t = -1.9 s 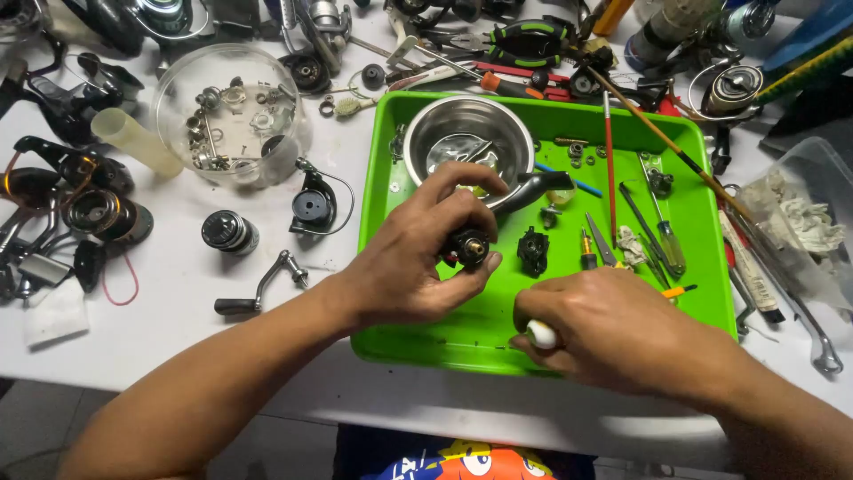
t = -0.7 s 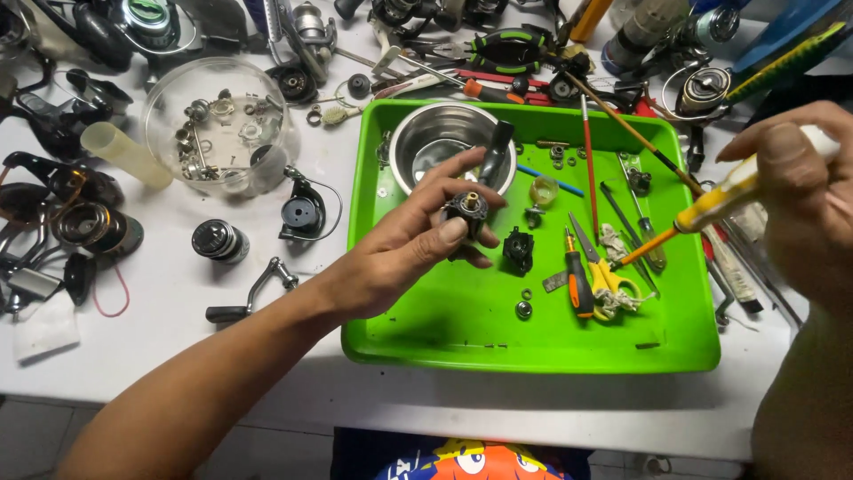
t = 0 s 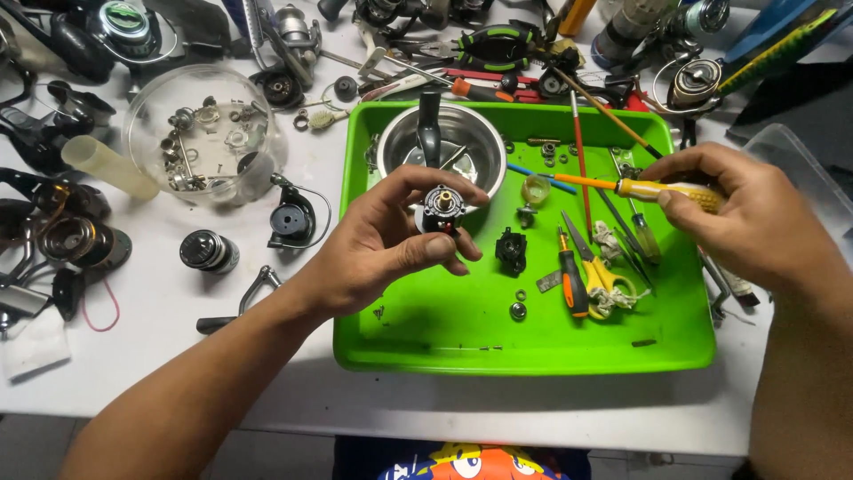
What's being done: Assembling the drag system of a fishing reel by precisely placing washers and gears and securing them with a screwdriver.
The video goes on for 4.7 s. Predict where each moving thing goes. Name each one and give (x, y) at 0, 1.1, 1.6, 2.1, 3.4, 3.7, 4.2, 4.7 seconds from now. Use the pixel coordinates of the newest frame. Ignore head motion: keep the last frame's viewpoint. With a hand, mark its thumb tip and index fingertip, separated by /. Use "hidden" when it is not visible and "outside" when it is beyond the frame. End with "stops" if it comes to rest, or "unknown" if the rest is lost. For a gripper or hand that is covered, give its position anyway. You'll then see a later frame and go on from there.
black fishing reel body: (440, 208) (433, 218) (439, 225) (437, 207) (441, 210) (436, 209) stops
yellow and white screwdriver: (646, 191) (602, 249) stops
thin screwdriver with translucent handle: (640, 224) (640, 224) (632, 207) (645, 230) (526, 278) (518, 282) (501, 266) (508, 261)
brass pinion gear with metal sleeve: (445, 199) (444, 209) (450, 218) (442, 196) (461, 192) (458, 191) (451, 187) (459, 196)
left hand: (448, 244)/(466, 196) (459, 253)/(467, 212) (463, 261)/(470, 221) (440, 235)/(473, 202) (462, 241)/(458, 194) (460, 235)/(456, 194) (463, 232)/(458, 186) (464, 236)/(461, 187)
right hand: (671, 202)/(653, 177) (643, 223)/(662, 205) (634, 224)/(667, 233) (640, 243)/(646, 234) (542, 315)/(526, 272) (524, 315)/(519, 270) (515, 313)/(503, 266) (542, 325)/(515, 266)

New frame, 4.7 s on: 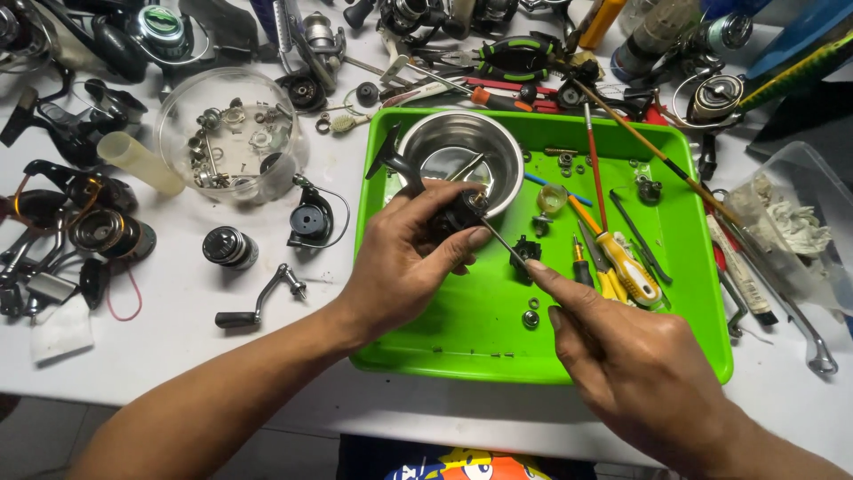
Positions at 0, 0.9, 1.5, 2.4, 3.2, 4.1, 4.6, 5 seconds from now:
black fishing reel body: (453, 215) (464, 235) (459, 210) (465, 216) (468, 231) (476, 252) (470, 232) (471, 233)
thin screwdriver with translucent handle: (525, 265) (587, 275) (597, 257) (570, 275) (581, 274) (598, 265) (600, 272) (583, 278)
brass pinion gear with metal sleeve: (478, 200) (494, 225) (475, 196) (474, 206) (488, 220) (504, 248) (483, 221) (483, 224)
left hand: (482, 239)/(480, 191) (490, 257)/(493, 212) (474, 236)/(485, 206) (476, 244)/(495, 210) (484, 256)/(497, 216) (494, 278)/(515, 243) (479, 260)/(506, 224) (479, 262)/(508, 227)
right hand: (556, 331)/(532, 270) (621, 307)/(560, 265) (631, 289)/(579, 246) (594, 324)/(553, 262) (612, 312)/(556, 266) (623, 283)/(572, 265) (631, 299)/(565, 260) (617, 315)/(554, 261)

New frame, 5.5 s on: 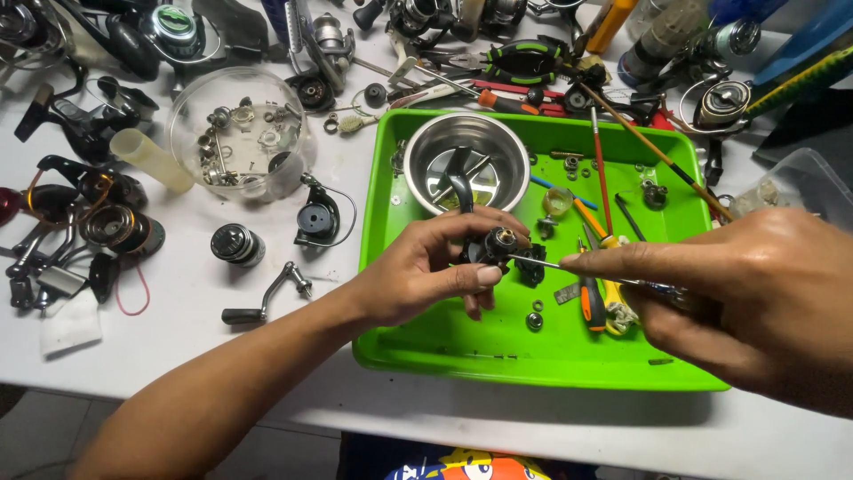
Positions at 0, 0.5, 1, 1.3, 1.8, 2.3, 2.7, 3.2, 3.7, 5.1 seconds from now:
black fishing reel body: (486, 247) (489, 250) (485, 261) (486, 262) (484, 263) (484, 263) (482, 262) (482, 266) (491, 285) (458, 244)
thin screwdriver with translucent handle: (610, 277) (577, 211) (533, 234) (534, 231) (531, 243) (529, 241) (535, 239) (553, 231) (583, 219) (577, 210)
brass pinion gear with metal sleeve: (504, 236) (506, 242) (517, 254) (518, 257) (515, 259) (515, 257) (515, 256) (524, 254) (552, 261) (511, 249)
small round ball bearing: hidden hidden hidden hidden hidden (532, 254) (526, 254) (538, 244) (568, 246) (551, 227)
left hand: (494, 276)/(525, 242) (496, 277)/(522, 244) (501, 290)/(521, 254) (500, 291)/(526, 255) (502, 294)/(525, 259) (501, 293)/(523, 266) (499, 288)/(521, 255) (497, 292)/(518, 260) (499, 324)/(525, 289) (489, 266)/(500, 260)
right hand: (640, 306)/(568, 270) (601, 252)/(564, 226) (520, 275)/(514, 247) (529, 268)/(527, 251) (522, 286)/(498, 239) (524, 281)/(514, 238) (528, 276)/(526, 240) (547, 270)/(542, 223) (576, 272)/(570, 231) (558, 248)/(557, 213)

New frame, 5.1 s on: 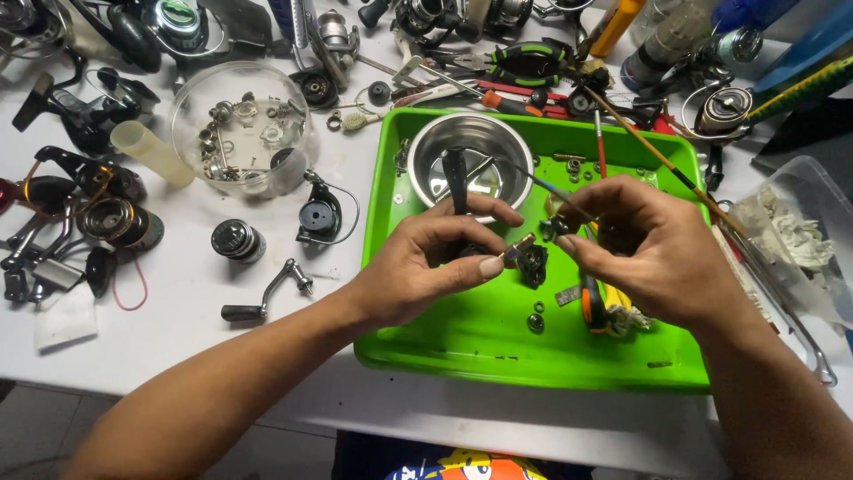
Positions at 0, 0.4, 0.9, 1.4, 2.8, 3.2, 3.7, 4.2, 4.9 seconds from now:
black fishing reel body: (464, 244) (424, 213) (415, 218) (453, 259) (465, 274) (463, 271) (431, 222) stops
thin screwdriver with translucent handle: (581, 212) (552, 246) (514, 263) (549, 253) (522, 277) (524, 272) (549, 247) (539, 259) (534, 266)
brass pinion gear with metal sleeve: (517, 249) (482, 213) (476, 217) (514, 263) (514, 286) (514, 284) (471, 189) (473, 209) (472, 210)
small round ball bearing: (557, 228) (530, 275) (482, 283) stops
left hand: (494, 267)/(506, 261) (456, 232)/(474, 227) (451, 238)/(462, 230) (494, 278)/(495, 274) (502, 297)/(502, 291) (502, 292)/(503, 293) (452, 218)/(472, 219) (462, 226)/(472, 223) (458, 226)/(471, 229)
right hand: (562, 250)/(561, 214) (532, 279)/(536, 254) (507, 291)/(504, 259) (531, 284)/(524, 250) (523, 295)/(513, 276) (523, 295)/(516, 276) (568, 274)/(543, 244) (548, 281)/(529, 249) (542, 287)/(521, 258)

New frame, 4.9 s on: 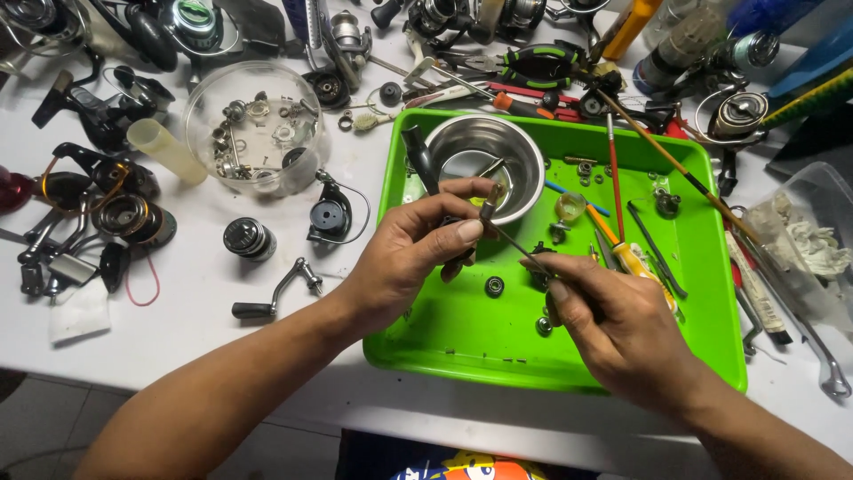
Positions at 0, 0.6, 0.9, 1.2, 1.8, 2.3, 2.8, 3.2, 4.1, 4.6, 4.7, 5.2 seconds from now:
black fishing reel body: (443, 224) (438, 231) (443, 234) (446, 238) (474, 282) (477, 290) stops
thin screwdriver with translucent handle: (546, 271) (546, 269) (545, 267) (545, 273) (566, 265) (556, 278) (556, 279) (552, 284) stops
brass pinion gear with metal sleeve: (486, 213) (488, 216) (490, 223) (490, 225) (532, 283) (538, 301) stops
left hand: (473, 229)/(485, 233) (481, 238)/(488, 238) (485, 243)/(489, 243) (486, 247)/(488, 250) (515, 302)/(507, 303) (520, 311)/(516, 308) (519, 314)/(516, 303) (521, 316)/(520, 300) (519, 312)/(523, 293) (521, 308)/(517, 292) (520, 308)/(516, 291) (518, 310)/(525, 288)
right hand: (555, 292)/(533, 263) (566, 298)/(537, 261) (571, 305)/(541, 261) (569, 306)/(533, 266) (550, 303)/(539, 260) (545, 312)/(539, 301) (546, 318)/(545, 301) (541, 319)/(539, 302) (545, 321)/(547, 293) stops

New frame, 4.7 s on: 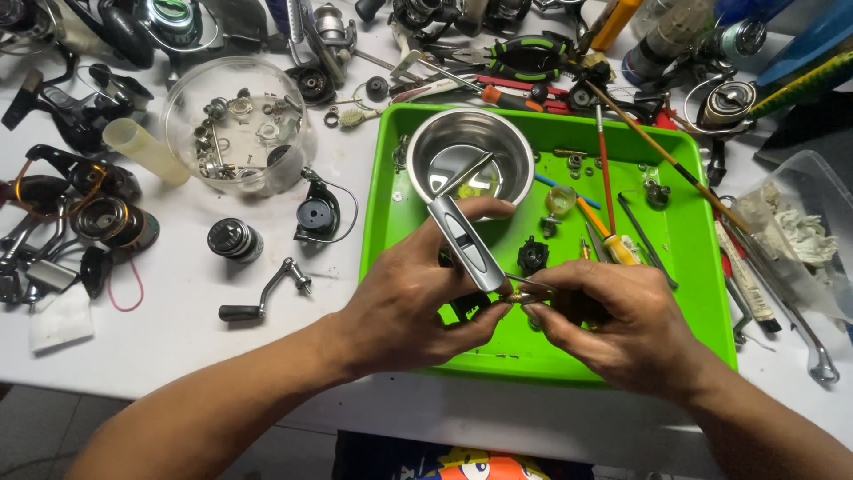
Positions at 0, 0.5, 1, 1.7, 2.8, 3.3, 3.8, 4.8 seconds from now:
black fishing reel body: (467, 293) (465, 290) (456, 281) (464, 291) (456, 281) (457, 279) (459, 276) (384, 199)
thin screwdriver with translucent handle: (544, 285) (541, 282) (563, 274) (547, 276) (563, 268) (555, 282) (548, 278) (507, 264)
brass pinion gear with metal sleeve: (525, 297) (526, 298) (526, 291) (526, 292) (528, 281) (524, 283) (526, 284) (473, 279)
left hand: (506, 303)/(502, 286) (504, 304)/(511, 282) (500, 296)/(504, 281) (505, 300)/(507, 284) (489, 279)/(495, 269) (500, 289)/(502, 272) (504, 289)/(505, 274) (441, 222)/(441, 145)
right hand: (530, 313)/(532, 290) (530, 313)/(532, 285) (548, 309)/(552, 282) (530, 305)/(534, 287) (549, 300)/(557, 271) (537, 301)/(539, 274) (522, 315)/(529, 265) (492, 281)/(491, 273)

